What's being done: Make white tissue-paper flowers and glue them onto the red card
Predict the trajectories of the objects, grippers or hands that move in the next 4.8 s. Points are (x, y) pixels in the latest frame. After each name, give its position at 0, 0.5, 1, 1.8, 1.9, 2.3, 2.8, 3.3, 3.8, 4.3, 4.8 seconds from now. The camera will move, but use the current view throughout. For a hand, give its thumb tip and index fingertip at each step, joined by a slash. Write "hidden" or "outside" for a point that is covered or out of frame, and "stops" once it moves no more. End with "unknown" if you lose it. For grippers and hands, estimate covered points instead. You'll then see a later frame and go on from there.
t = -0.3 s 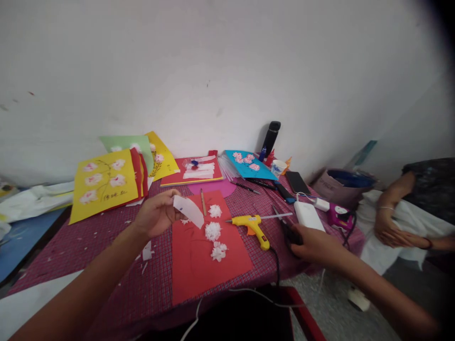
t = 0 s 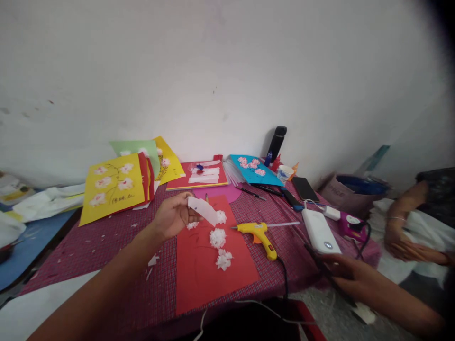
black-handled scissors: (294, 232) (290, 218) (263, 226) (258, 214) (258, 212) (257, 214) (255, 215) (262, 217) (254, 222) stops
white tissue-paper strip: (203, 208) (220, 190) (231, 180) (232, 188) (232, 189) (232, 192) (232, 191) (227, 187) (225, 189) (227, 192) (229, 197)
left hand: (190, 203)/(191, 199) (206, 187)/(206, 185) (218, 179)/(218, 178) (219, 190)/(219, 188) (218, 192)/(219, 190) (216, 195)/(219, 192) (217, 195)/(218, 193) (214, 192)/(220, 189) (217, 193)/(223, 190) (219, 194)/(224, 190) (217, 201)/(223, 193)

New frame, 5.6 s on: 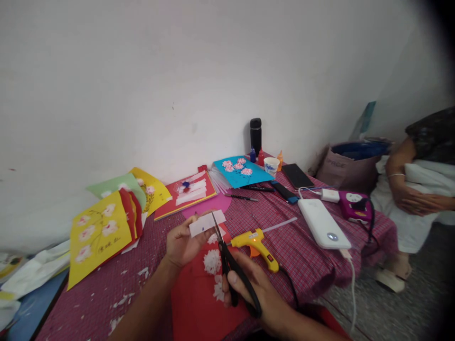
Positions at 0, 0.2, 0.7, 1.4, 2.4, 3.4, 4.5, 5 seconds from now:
black-handled scissors: (226, 254) (225, 252) (228, 246) (241, 238) (230, 246) (231, 243) (249, 212) (248, 213)
white tissue-paper strip: (205, 223) (205, 224) (208, 220) (215, 215) (217, 217) (217, 217) (199, 224) (200, 231)
left hand: (192, 230)/(192, 228) (193, 231)/(193, 228) (197, 227)/(200, 218) (208, 217)/(209, 214) (212, 220)/(214, 217) (215, 221)/(216, 215) (198, 230)/(200, 221) (200, 236)/(202, 228)
right hand: (228, 271)/(223, 269) (227, 269)/(221, 266) (227, 259)/(225, 260) (239, 243)/(236, 248) (231, 256)/(228, 262) (228, 250)/(229, 258) (258, 220)/(248, 209) unknown

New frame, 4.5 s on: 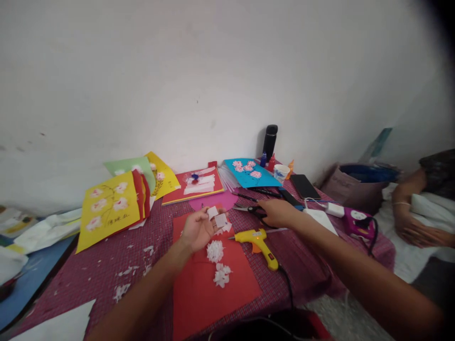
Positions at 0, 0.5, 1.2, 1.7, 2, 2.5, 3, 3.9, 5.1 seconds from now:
wooden stick: hidden (192, 218) (192, 218) (192, 218) (192, 218) (192, 218) (192, 218) (197, 219) (239, 261)
white tissue-paper strip: (212, 212) (213, 218) (217, 226) (213, 228) (193, 231) (189, 257) stops
small white tissue-paper square: (221, 221) (219, 228) (221, 236) (229, 237) (232, 243) (233, 253) (223, 257) (186, 234) (211, 250)
left hand: (209, 218)/(212, 210) (209, 224)/(212, 217) (212, 232)/(213, 225) (207, 233)/(208, 228) (189, 236)/(187, 238) (181, 256)/(177, 264) (192, 259)/(196, 248) (185, 231)/(185, 233) (210, 248)/(212, 248)

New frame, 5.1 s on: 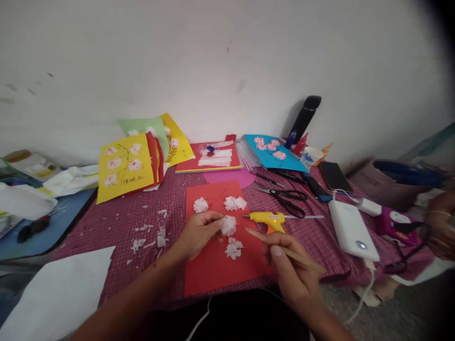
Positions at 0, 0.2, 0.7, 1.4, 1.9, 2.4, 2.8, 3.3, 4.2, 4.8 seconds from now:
wooden stick: (283, 250) (272, 248) (258, 244) (271, 245) (296, 285) (292, 263) (279, 255) (266, 247) (285, 250) (288, 254)
small white tissue-paper square: (227, 224) (228, 225) (228, 231) (236, 249) (243, 280) (243, 250) (241, 249) (239, 249) hidden hidden
left hand: (226, 223)/(227, 223) (228, 224)/(229, 223) (227, 233)/(231, 229) (233, 254)/(243, 247) (238, 281)/(243, 281) (242, 253)/(245, 246) (238, 256)/(242, 248) (240, 255)/(240, 250) (235, 262)/(242, 246) (235, 264)/(241, 250)
right hand: (273, 248)/(265, 243) (263, 248)/(256, 247) (255, 243)/(248, 248) (260, 244)/(254, 245) (265, 280)/(261, 294) (262, 259)/(259, 267) (257, 253)/(254, 263) (251, 245)/(251, 255) (265, 247)/(263, 255) (268, 253)/(265, 262)

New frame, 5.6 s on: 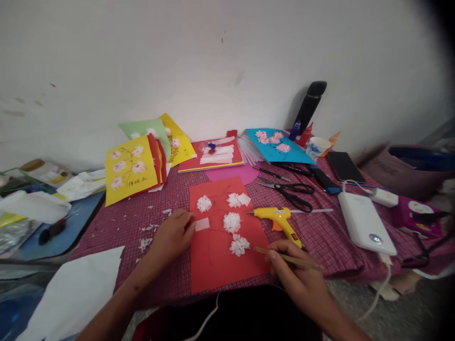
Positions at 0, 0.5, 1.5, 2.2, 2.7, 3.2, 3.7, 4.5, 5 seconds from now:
wooden stick: (286, 258) (285, 260) (266, 254) (274, 283) (285, 289) (276, 264) (275, 263) (272, 264) (286, 269)
white tissue-paper strip: (202, 224) (206, 226) (231, 241) (240, 277) (251, 285) (248, 253) (244, 250) (243, 250) hidden
left hand: (194, 224)/(196, 225) (198, 224)/(199, 229) (225, 243)/(227, 238) (237, 278)/(241, 270) (242, 281)/(245, 288) (240, 257)/(248, 258) (235, 257)/(241, 247) (235, 258)/(243, 244) (234, 257)/(242, 243)
right hand: (272, 253)/(268, 257) (269, 254)/(265, 259) (255, 252)/(249, 251) (263, 286)/(259, 283) (266, 288)/(263, 293) (260, 261)/(253, 261) (259, 260)/(251, 259) (257, 261)/(249, 262) (269, 265)/(265, 269)

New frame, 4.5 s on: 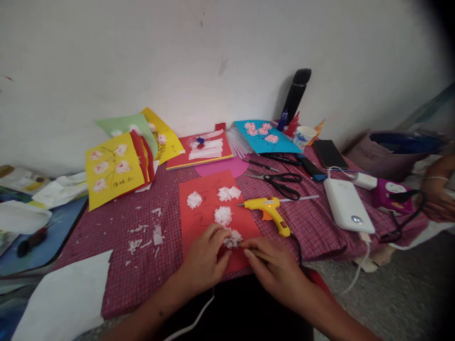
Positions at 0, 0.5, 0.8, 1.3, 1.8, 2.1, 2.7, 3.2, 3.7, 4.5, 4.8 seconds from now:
wooden stick: (262, 253) (274, 257) (267, 261) (261, 269) (268, 264) (270, 265) (270, 264) (272, 263) (290, 252) (280, 260) (277, 281)
small white tissue-paper square: (235, 192) (235, 192) (235, 192) (235, 192) (235, 192) (235, 192) (236, 194) (235, 190) (232, 206) (238, 256) (241, 284)
left hand: (226, 251)/(234, 237) (226, 250)/(232, 236) (225, 247)/(232, 240) (224, 244)/(232, 236) (220, 244)/(231, 237) (216, 238)/(226, 236) (233, 199)/(236, 195) (239, 190)/(239, 195) (233, 199)/(230, 202) (237, 260)/(240, 245) (238, 288)/(241, 286)
right hand: (247, 252)/(239, 253) (259, 255)/(255, 259) (256, 259)/(247, 259) (253, 268)/(244, 269) (256, 262)/(249, 260) (260, 265)/(254, 266) (259, 263)/(254, 266) (259, 262)/(255, 267) (271, 247)/(264, 246) (263, 257)/(258, 264) (257, 280)/(255, 288)

